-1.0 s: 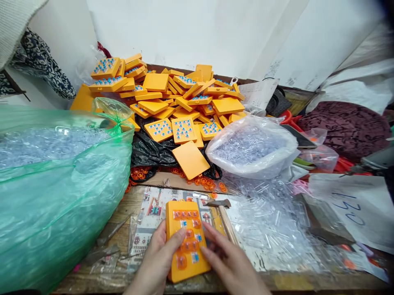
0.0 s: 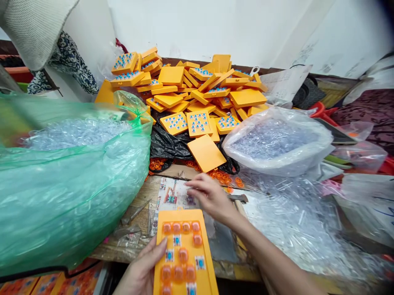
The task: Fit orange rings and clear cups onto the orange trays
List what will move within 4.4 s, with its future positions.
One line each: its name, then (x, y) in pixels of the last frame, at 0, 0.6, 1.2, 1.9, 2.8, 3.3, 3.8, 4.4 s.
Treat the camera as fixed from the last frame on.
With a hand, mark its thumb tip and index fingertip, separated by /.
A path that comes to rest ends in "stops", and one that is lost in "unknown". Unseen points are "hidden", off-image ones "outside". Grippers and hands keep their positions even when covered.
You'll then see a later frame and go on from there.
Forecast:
orange tray with blue switches: (183, 258) (210, 236) (206, 233) (208, 242) (199, 234) (190, 240) (186, 242) (190, 240)
left hand: (167, 232)/(178, 225) (196, 226)/(198, 206) (193, 218)/(190, 204) (200, 225)/(190, 207) (197, 222)/(187, 208) (194, 229)/(178, 209) (196, 236)/(178, 212) (210, 251)/(178, 219)
right hand: (190, 191)/(183, 190) (208, 237)/(211, 218) (209, 219)/(221, 183) (235, 146)/(236, 143) (226, 222)/(220, 214) (218, 225)/(213, 225) (221, 236)/(212, 229) (211, 249)/(214, 242)

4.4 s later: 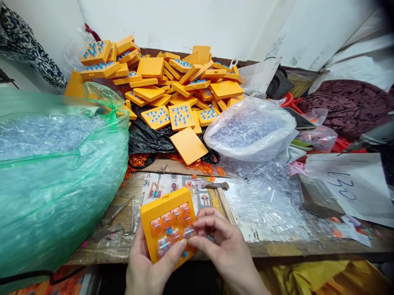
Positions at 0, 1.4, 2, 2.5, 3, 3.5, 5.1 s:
orange tray with blue switches: (171, 229) (178, 236) (180, 226) (184, 226) (190, 237) (193, 240) (136, 214)
long clear plastic cap: hidden hidden (194, 243) (196, 242) (200, 263) (202, 265) hidden
left hand: (188, 237)/(160, 212) (176, 216)/(170, 206) (196, 239)/(174, 200) (200, 241)/(169, 208) (208, 258)/(183, 207) (178, 219)/(175, 204) (166, 215)/(172, 199)
right hand: (190, 235)/(193, 228) (203, 184)/(194, 184) (202, 246)/(194, 248) (203, 240)/(214, 231) (254, 213)/(243, 209) (204, 227)/(192, 228) (193, 151)/(197, 138)

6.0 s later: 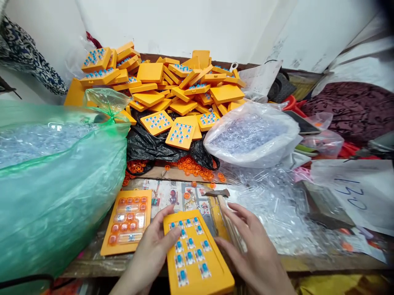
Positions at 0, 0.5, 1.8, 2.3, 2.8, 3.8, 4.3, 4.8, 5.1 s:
wooden-handled hammer: (228, 217) (232, 219) (242, 221) (220, 221) (220, 218) (226, 212) (231, 217) (231, 217) (235, 218)
orange tray with blue switches: (195, 254) (201, 243) (195, 226) stops
small orange ring: hidden hidden (197, 191) (201, 232) (180, 207) (181, 204) hidden hidden hidden
left hand: (177, 225)/(175, 208) (199, 241)/(194, 207) (195, 189)/(194, 171) (200, 239)/(214, 223) (180, 213)/(186, 192) (182, 203)/(181, 183) (195, 190)/(199, 192) (195, 190)/(199, 191) (196, 188)/(203, 186)
right hand: (222, 238)/(223, 213) (231, 225)/(232, 207) (226, 224)/(230, 219) (202, 231)/(206, 217) (212, 231)/(209, 219) (220, 220)/(223, 197) (222, 218)/(228, 203) (223, 222)/(228, 203) (227, 223)/(233, 207)

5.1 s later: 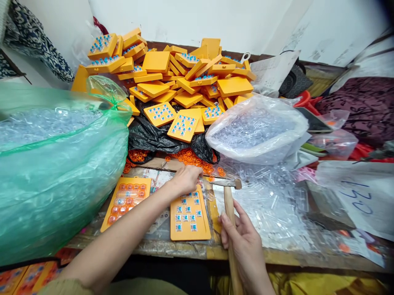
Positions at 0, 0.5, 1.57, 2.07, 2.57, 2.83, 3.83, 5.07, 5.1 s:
wooden-handled hammer: (230, 210) (223, 203) (222, 206) (228, 205) (229, 210) (227, 207) hidden (226, 217) (226, 217)
left hand: (194, 179)/(201, 178) (183, 194)/(189, 181) (189, 194)/(194, 180) (180, 177)/(181, 169) (179, 167)/(181, 166) (196, 192)/(202, 176) (190, 175)/(193, 170) (197, 201)/(203, 188) (197, 203)/(203, 189)
right hand: (221, 212)/(229, 199) (219, 219)/(216, 194) (222, 219)/(221, 197) (223, 217)/(225, 199) (223, 214)/(230, 200) (226, 216)/(227, 199) unknown

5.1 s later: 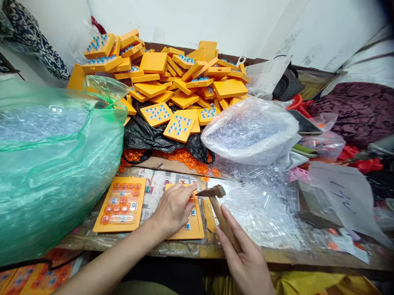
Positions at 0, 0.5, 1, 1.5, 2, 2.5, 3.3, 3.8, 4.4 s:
wooden-handled hammer: (220, 216) (214, 218) (227, 212) (217, 225) (213, 225) (223, 215) (211, 231) (210, 232) (199, 235)
left hand: (192, 202)/(198, 189) (190, 200)/(195, 185) (184, 163)/(182, 158) (179, 209)/(188, 188) (180, 209)/(184, 182) (181, 166)/(185, 165) (172, 214)/(179, 196) (171, 217)/(176, 198) (170, 217)/(175, 195)
right hand: (220, 230)/(218, 207) (215, 233)/(212, 210) (219, 218)/(229, 202) (217, 243)/(216, 217) (215, 240)/(209, 216) (215, 223)/(225, 203) (214, 246)/(212, 223) (211, 249)/(206, 225) (205, 252)/(198, 223)

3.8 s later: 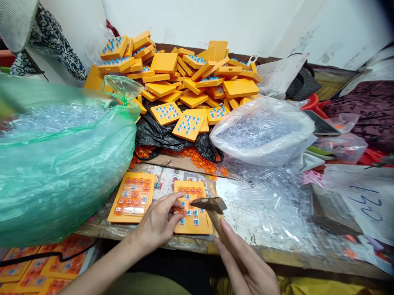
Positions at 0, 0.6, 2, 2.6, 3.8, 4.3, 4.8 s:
wooden-handled hammer: (220, 228) (208, 230) (232, 209) (234, 222) (235, 210) (239, 210) (238, 211)
left hand: (180, 213)/(185, 195) (179, 212)/(184, 191) (192, 163)/(190, 162) (188, 178)/(190, 181) (193, 166)/(196, 165) (191, 165)/(192, 161) (187, 163)/(191, 162)
right hand: (220, 245)/(216, 221) (214, 248)/(208, 219) (223, 212)/(234, 198) (227, 232)/(235, 209) (227, 215)/(238, 198) stops

